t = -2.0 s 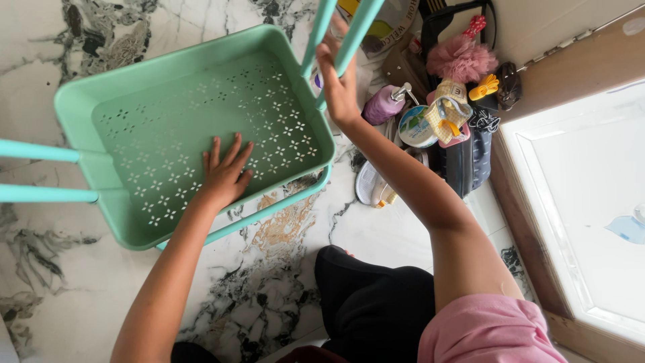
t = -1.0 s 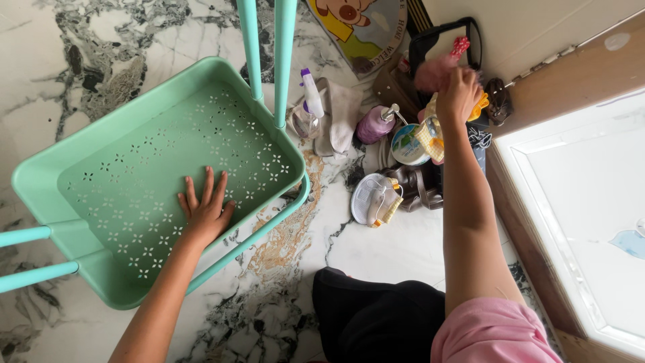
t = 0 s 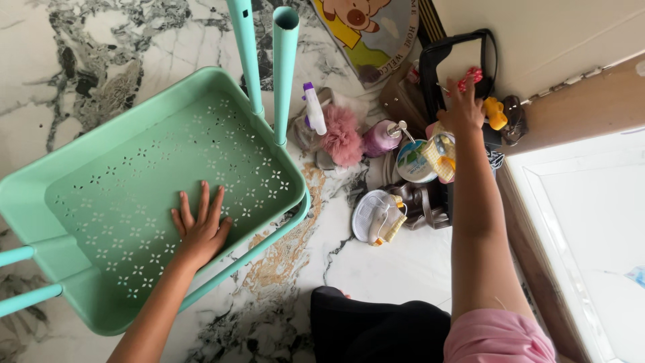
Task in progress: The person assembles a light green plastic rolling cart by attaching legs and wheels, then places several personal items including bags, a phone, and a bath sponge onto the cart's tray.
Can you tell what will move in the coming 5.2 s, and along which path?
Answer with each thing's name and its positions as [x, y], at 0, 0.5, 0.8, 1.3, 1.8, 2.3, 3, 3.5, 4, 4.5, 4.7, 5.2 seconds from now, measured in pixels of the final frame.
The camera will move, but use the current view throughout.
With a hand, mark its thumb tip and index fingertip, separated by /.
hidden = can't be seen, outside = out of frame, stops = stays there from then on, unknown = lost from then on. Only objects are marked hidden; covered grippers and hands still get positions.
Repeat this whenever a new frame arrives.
light green rolling cart: [161, 200] [157, 197] [159, 197] [161, 197] [173, 194] [193, 198] [198, 218] stops
red polka-dot hair bow: [471, 78] [425, 74] [369, 89] [363, 136] [363, 136] hidden hidden hidden hidden hidden hidden hidden
yellow hair clip: [494, 112] [494, 112] [494, 112] [500, 131] [481, 122] [465, 149] stops
taupe handbag with keychain: [403, 96] [403, 96] [403, 96] [403, 96] [403, 96] [394, 101] [529, 37] outside [110, 184] [117, 173] [115, 181] [108, 187]
left hand: [231, 220]/[222, 188] [231, 218]/[223, 186] [232, 218]/[223, 186] [233, 220]/[225, 188] [238, 222]/[231, 190] [242, 232]/[241, 199] [147, 203]/[177, 172] [12, 221]/outside [102, 193]/[63, 182] [152, 230]/[94, 206] [148, 234]/[120, 196] [143, 225]/[120, 200]
right hand: [443, 115]/[451, 82] [426, 82]/[425, 78] [379, 87]/[376, 79] [451, 108]/[499, 89] [426, 104]/[458, 88] [397, 112]/[406, 104] [546, 35]/[561, 16] [137, 221]/[73, 238] [192, 201]/[142, 217] [175, 201]/[150, 195] [179, 212]/[160, 211] [278, 220]/[271, 230]

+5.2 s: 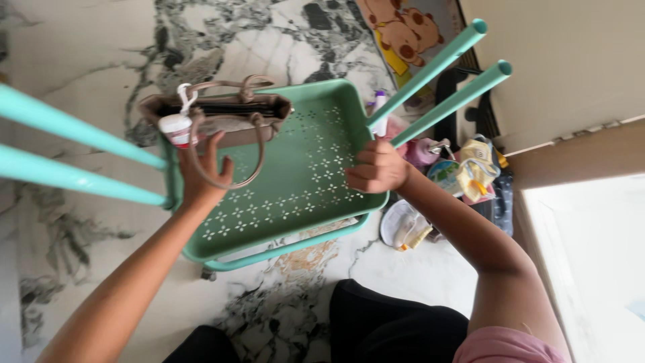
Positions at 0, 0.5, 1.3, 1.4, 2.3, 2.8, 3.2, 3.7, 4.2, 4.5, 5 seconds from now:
taupe handbag with keychain: [218, 118] [225, 110] [225, 110] [225, 110] [212, 88] [192, 90] [216, 109] [208, 87] [221, 78] [206, 72] [203, 68]
black and cream handbag: [464, 109] [466, 91] [553, 47] [572, 37] [262, 145] [223, 147] [233, 168] [239, 127] [246, 129] [235, 123] [232, 117]
navy patterned zip pouch: [498, 205] [498, 205] [498, 205] [498, 205] [498, 205] [498, 205] [498, 205] [498, 205] [498, 205] [492, 207] [515, 190]
left hand: [228, 160]/[218, 134] [218, 167]/[223, 155] [209, 116]/[211, 83] [222, 121]/[217, 69] [182, 65]/[186, 67] [219, 110]/[173, 51] [194, 99]/[166, 60] [211, 143]/[181, 85] [204, 129]/[182, 90] [201, 114]/[178, 78] [195, 115]/[171, 77]
right hand: [357, 165]/[354, 169] [463, 106]/[466, 97] [534, 84]/[538, 87] [568, 70]/[571, 71] [288, 178]/[299, 180] [248, 182]/[229, 182] [268, 180]/[225, 188] [241, 159]/[215, 141] [483, 161]/[485, 157] [477, 207]/[518, 188] [503, 197]/[522, 184]

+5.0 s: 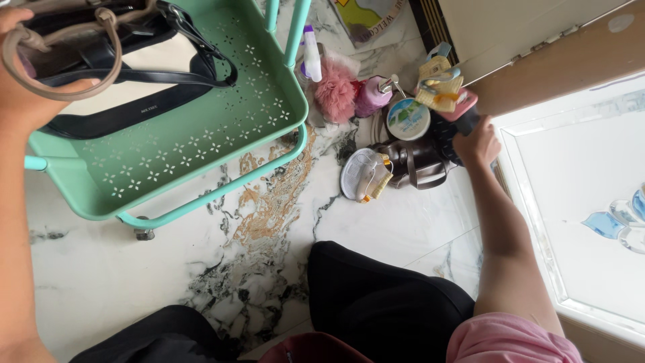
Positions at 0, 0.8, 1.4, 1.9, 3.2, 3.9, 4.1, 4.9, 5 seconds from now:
taupe handbag with keychain: [76, 22] [87, 31] [71, 32] [88, 20] [67, 21] stops
black and cream handbag: [126, 81] [134, 75] [122, 82] [137, 80] [87, 62] stops
navy patterned zip pouch: [474, 126] [417, 43] [129, 169] [156, 157] [156, 157] [165, 154] [155, 166] [170, 150] [167, 152]
dark brown leather handbag: [415, 159] [415, 159] [415, 159] [415, 159] [440, 143] [100, 103] [114, 112] [82, 110] [68, 115]
left hand: [87, 85]/[34, 38] [102, 83]/[42, 22] [93, 87]/[20, 19] [99, 83]/[48, 30] [101, 128]/[100, 124] [149, 194]/[127, 144] [144, 182]/[124, 153] [145, 135]/[143, 133] [150, 139]/[141, 130]
right hand: [463, 135]/[482, 118] [489, 68]/[496, 22] [174, 156]/[130, 139] [396, 84]/[393, 78] [458, 134]/[456, 107] [122, 88]/[77, 72] [129, 104]/[92, 100] [90, 95]/[77, 59] [114, 99]/[117, 76]

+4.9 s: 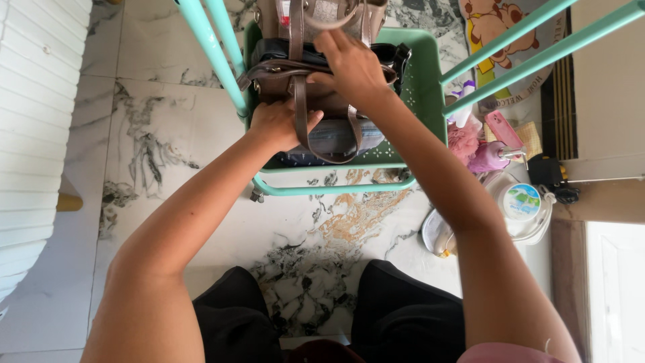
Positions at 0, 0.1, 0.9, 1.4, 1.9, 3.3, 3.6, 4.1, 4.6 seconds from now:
black and cream handbag: [328, 53] [328, 53] [328, 53] [328, 53] [328, 53] [343, 70] [344, 70] [362, 45] [362, 45]
navy patterned zip pouch: [331, 138] [331, 139] [320, 144] [320, 144] [314, 148] [308, 145] [310, 149] [306, 153] [321, 137]
left hand: [320, 120]/[309, 117] [325, 125]/[311, 115] [318, 33]/[329, 58] [316, 82]/[335, 57] [299, 57]/[310, 43] [306, 85]/[338, 69] [311, 69]/[340, 60] [321, 89]/[326, 49] [324, 73]/[330, 65]
right hand: [311, 78]/[320, 51] [330, 87]/[342, 73] [360, 123]/[352, 112] [322, 113]/[324, 109] [330, 145]/[318, 129] [311, 171]/[317, 120] [318, 173]/[317, 136] [317, 120]/[323, 123] [316, 119]/[317, 118]

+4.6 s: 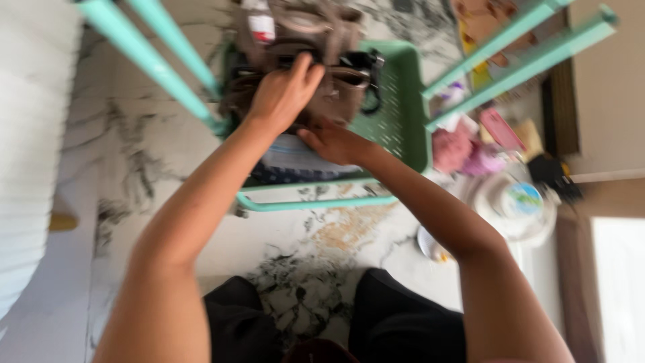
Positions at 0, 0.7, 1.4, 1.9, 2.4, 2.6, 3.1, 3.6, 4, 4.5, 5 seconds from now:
navy patterned zip pouch: [302, 158] [302, 158] [302, 158] [302, 158] [302, 158] [302, 158] [302, 158] [302, 158] [309, 153] [312, 146] [314, 143]
dark brown leather handbag: [302, 99] [270, 98] [303, 93] [309, 94] [307, 100] [306, 96] [302, 60] stops
white bow handbag: [512, 209] [512, 209] [521, 194] [521, 205] [599, 215] [485, 126] [325, 89] [303, 81] [299, 69] [300, 65] [301, 71]
round white tub with blue-green label: [521, 200] [520, 182] [412, 211] stops
left hand: [304, 85]/[309, 77] [292, 136]/[298, 116] [295, 85]/[306, 84] [325, 135]/[328, 124] [330, 66]/[333, 63] [327, 21]/[334, 30] [290, 89]/[289, 66] [293, 135]/[289, 104] [290, 171]/[288, 148] [295, 172]/[288, 134] [293, 168]/[286, 113]
right hand: [301, 130]/[303, 129] [513, 174]/[545, 153] [504, 157]/[519, 166] [501, 190]/[525, 186] [532, 173]/[547, 160] [478, 118]/[487, 97] [367, 67]/[369, 43] [323, 124]/[295, 107] [302, 110]/[279, 94] [296, 109]/[293, 99] [300, 109]/[291, 105]

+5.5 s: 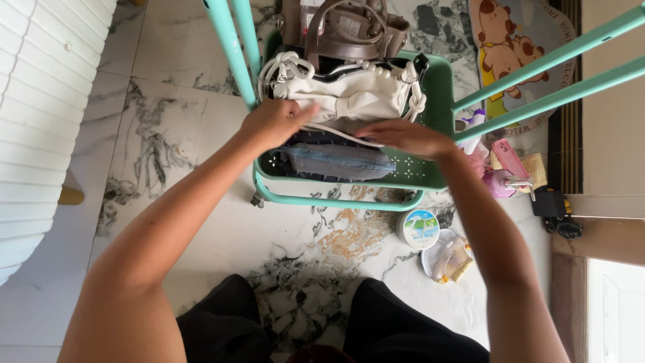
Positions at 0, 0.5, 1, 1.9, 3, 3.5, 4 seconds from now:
pink bath sponge: [477, 161] [477, 161] [477, 161] [477, 161] [451, 169] [475, 194] [475, 194]
navy patterned zip pouch: [336, 160] [336, 160] [336, 160] [338, 143] [342, 137] [338, 134] [332, 135]
white bow handbag: [345, 96] [353, 103] [353, 105] [377, 93] stops
left hand: [315, 121]/[293, 130] [309, 120]/[284, 128] [289, 125]/[280, 122] [291, 137]/[291, 128] [370, 168]/[390, 133] [363, 163]/[389, 130] [362, 163]/[384, 132]
right hand: [373, 134]/[358, 131] [386, 136]/[394, 135] [383, 136]/[388, 122] [381, 155]/[387, 156] [436, 192]/[427, 188] [513, 209]/[511, 208] [509, 179]/[520, 165]

